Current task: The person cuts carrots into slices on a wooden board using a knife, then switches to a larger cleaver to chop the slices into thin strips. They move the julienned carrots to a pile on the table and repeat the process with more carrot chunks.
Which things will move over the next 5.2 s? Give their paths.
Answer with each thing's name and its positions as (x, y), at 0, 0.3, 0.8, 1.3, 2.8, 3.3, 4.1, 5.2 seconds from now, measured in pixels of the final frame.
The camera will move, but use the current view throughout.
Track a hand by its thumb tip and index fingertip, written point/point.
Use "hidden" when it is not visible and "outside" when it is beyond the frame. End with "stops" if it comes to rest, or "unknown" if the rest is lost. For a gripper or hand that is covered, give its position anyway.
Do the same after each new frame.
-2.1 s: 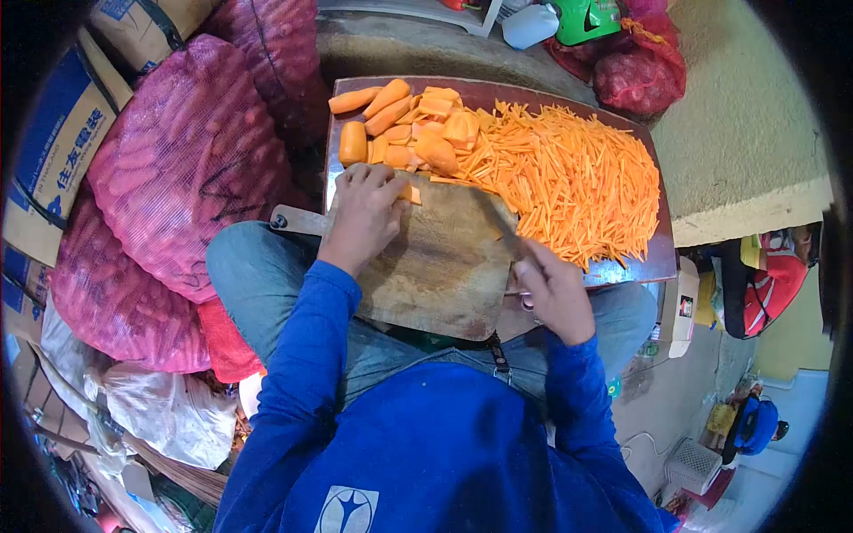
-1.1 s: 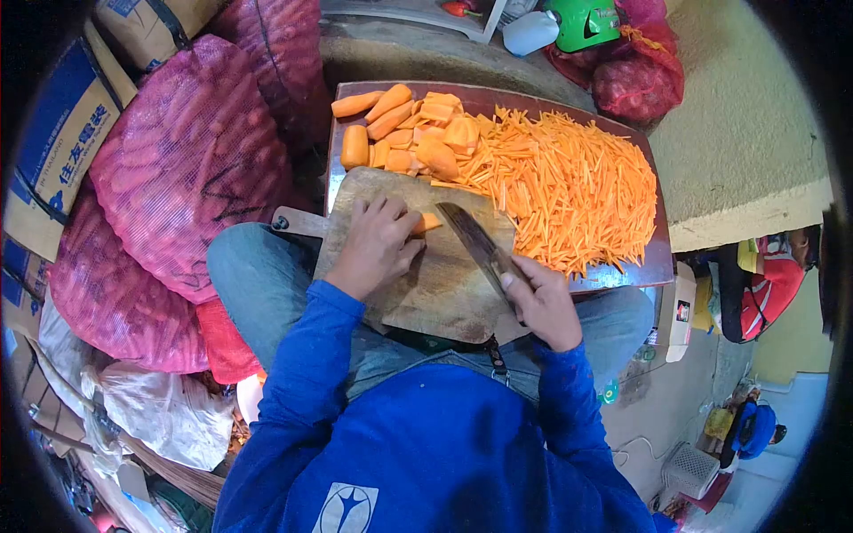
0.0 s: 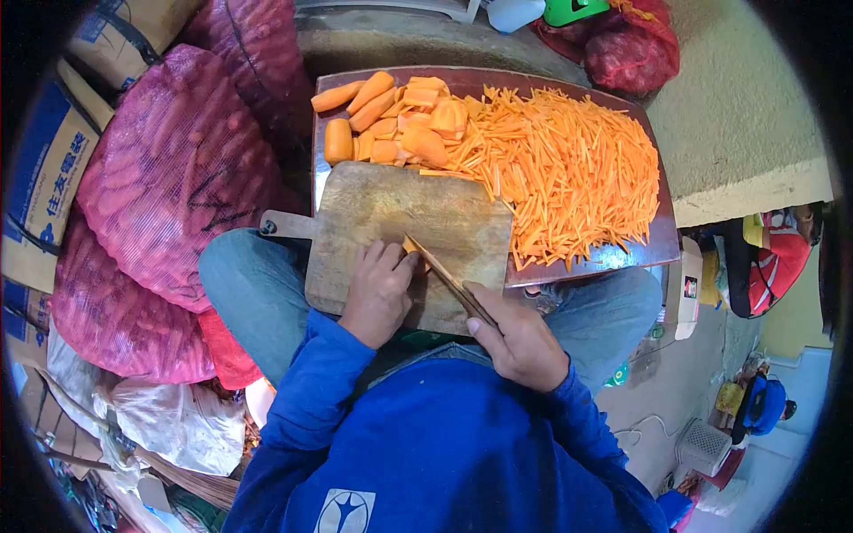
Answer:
cleaver with patterned blade and wooden handle: (450, 282) (445, 286) (443, 283) (423, 258) (416, 258) (417, 262) (406, 254) (413, 292)
left hand: (404, 282)/(415, 261) (409, 284)/(418, 260) (408, 282)/(415, 259) (409, 280)/(415, 260) (409, 282)/(409, 263) (406, 285)/(408, 261) (407, 278)/(406, 265) (351, 227)/(347, 226)
right hand: (472, 325)/(472, 284) (474, 341)/(469, 299) (462, 324)/(459, 288) (446, 299)/(440, 263) (440, 298)/(436, 263) (441, 304)/(435, 271) (429, 292)/(426, 260) (447, 328)/(438, 296)

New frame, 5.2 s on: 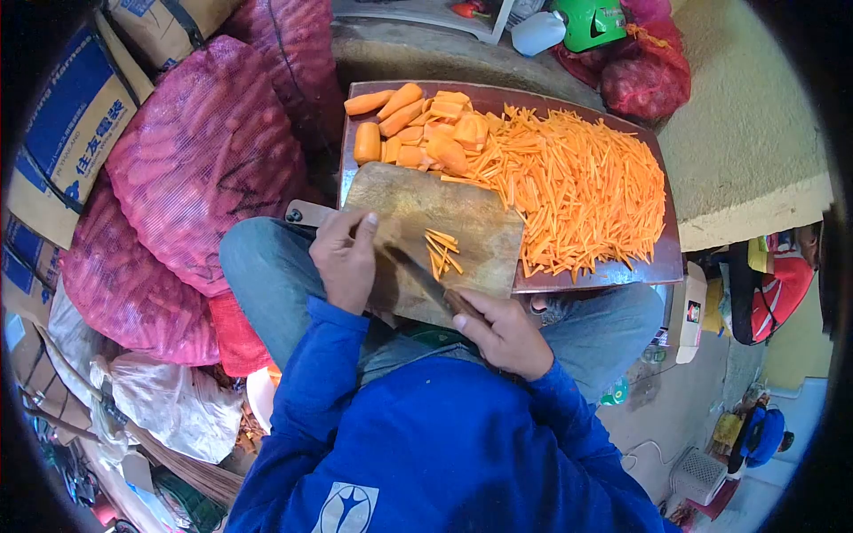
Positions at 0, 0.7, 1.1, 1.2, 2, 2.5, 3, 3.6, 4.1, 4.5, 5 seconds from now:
cleaver with patterned blade and wooden handle: (428, 282) (534, 180) (530, 208) (518, 208) (501, 224) (499, 231) (473, 241) (475, 241) (480, 239) (481, 240) (484, 249)
left hand: (376, 219)/(372, 218) (436, 238)/(434, 226) (532, 176)/(538, 133) (528, 161)/(533, 121) (504, 191)/(503, 151) (502, 189)/(506, 160) (423, 177)/(422, 154) (367, 159)/(358, 148) (365, 189)/(354, 185) (369, 189)/(358, 179) (364, 185)/(355, 173)
right hand: (458, 318)/(451, 289) (557, 221)/(564, 199) (543, 244)/(556, 232) (545, 248)/(556, 236) (532, 261)/(534, 246) (528, 263)/(532, 251) (503, 281)/(511, 263) (500, 268)/(498, 242) (496, 311)/(493, 281) (506, 305)/(507, 280) (565, 302)/(566, 301)

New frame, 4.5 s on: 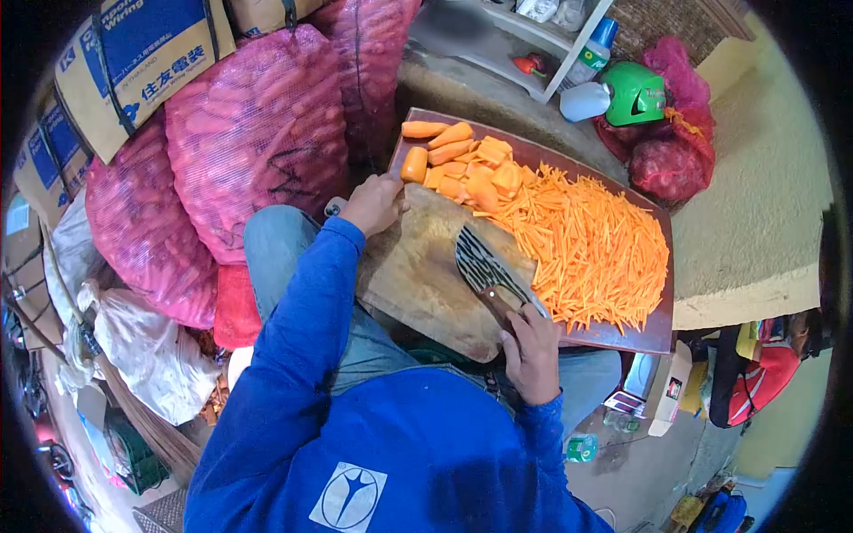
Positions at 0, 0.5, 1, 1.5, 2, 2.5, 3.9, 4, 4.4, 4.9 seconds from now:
cleaver with patterned blade and wooden handle: (494, 277) (495, 285) (495, 285) (495, 285) (492, 280) (488, 280) (488, 289) (487, 288) (487, 292) (484, 300)
orange carrot slab: hidden hidden hidden hidden hidden hidden (462, 261) (462, 261) (462, 261) (466, 282)
pale-cored carrot slab: hidden hidden hidden hidden hidden hidden (446, 252) (444, 249) (436, 216) (438, 217)
left hand: (406, 207)/(399, 196) (403, 202)/(397, 189) (406, 201)/(399, 188) (423, 187)/(418, 168) (453, 189)/(459, 164) (459, 180)/(457, 171) (447, 278)/(449, 248) (443, 278)/(448, 249) (436, 239)/(447, 218) (458, 301)/(465, 273)
right hand: (505, 337)/(512, 314) (557, 348)/(558, 349) (531, 348)/(533, 346) (548, 336)/(551, 325) (502, 335)/(510, 297) (505, 330)/(505, 293) (503, 321)/(508, 298) (502, 321)/(508, 298) stops

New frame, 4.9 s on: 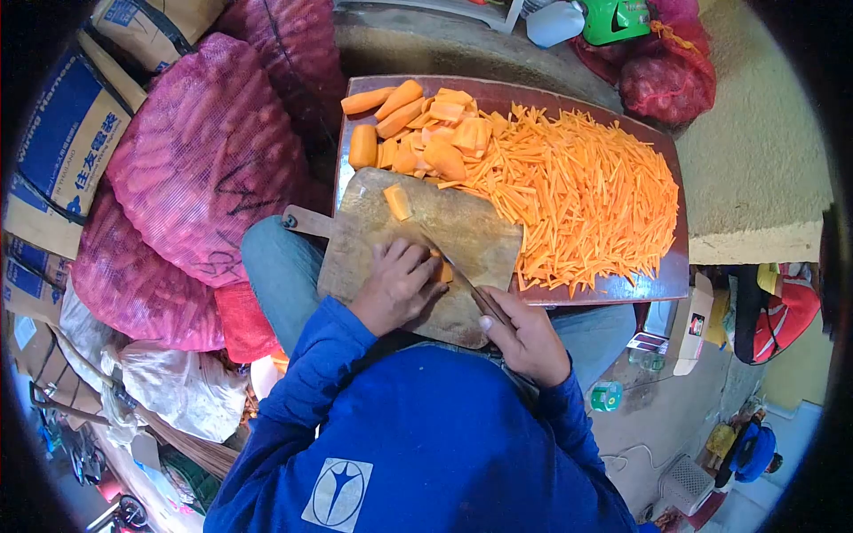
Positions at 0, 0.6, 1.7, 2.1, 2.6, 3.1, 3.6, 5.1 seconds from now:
cleaver with patterned blade and wooden handle: (467, 282) (477, 281) (472, 298) (470, 302) (459, 286) (464, 300) (463, 299) (438, 270)
right hand: (484, 320)/(481, 289) (490, 325)/(492, 295) (486, 336)/(491, 300) (485, 347)/(490, 311) (478, 334)/(481, 302) (477, 341)/(480, 308) (475, 336)/(475, 305) (449, 312)/(450, 281)

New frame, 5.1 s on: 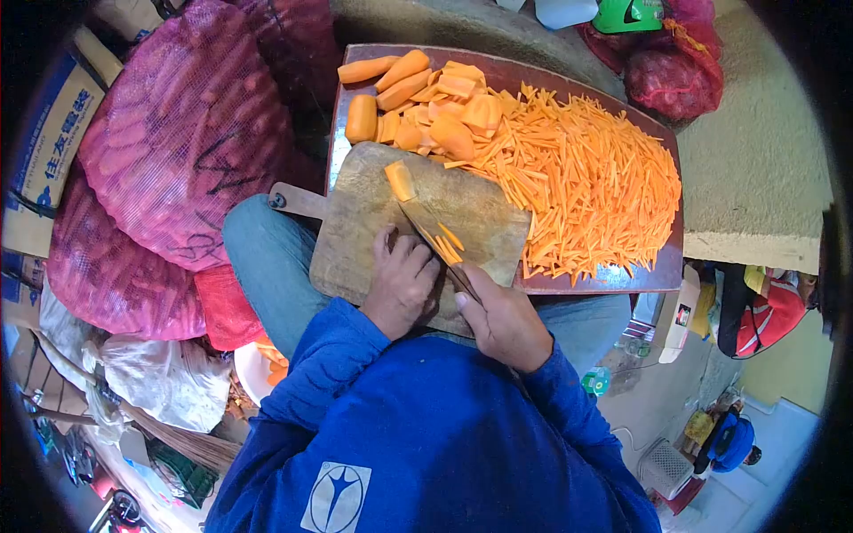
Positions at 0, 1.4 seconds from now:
cleaver with patterned blade and wooden handle: (441, 256) (451, 299)
left hand: (433, 281)/(437, 263) (395, 203)/(390, 177)
right hand: (458, 303)/(459, 270) (484, 337)/(476, 307)

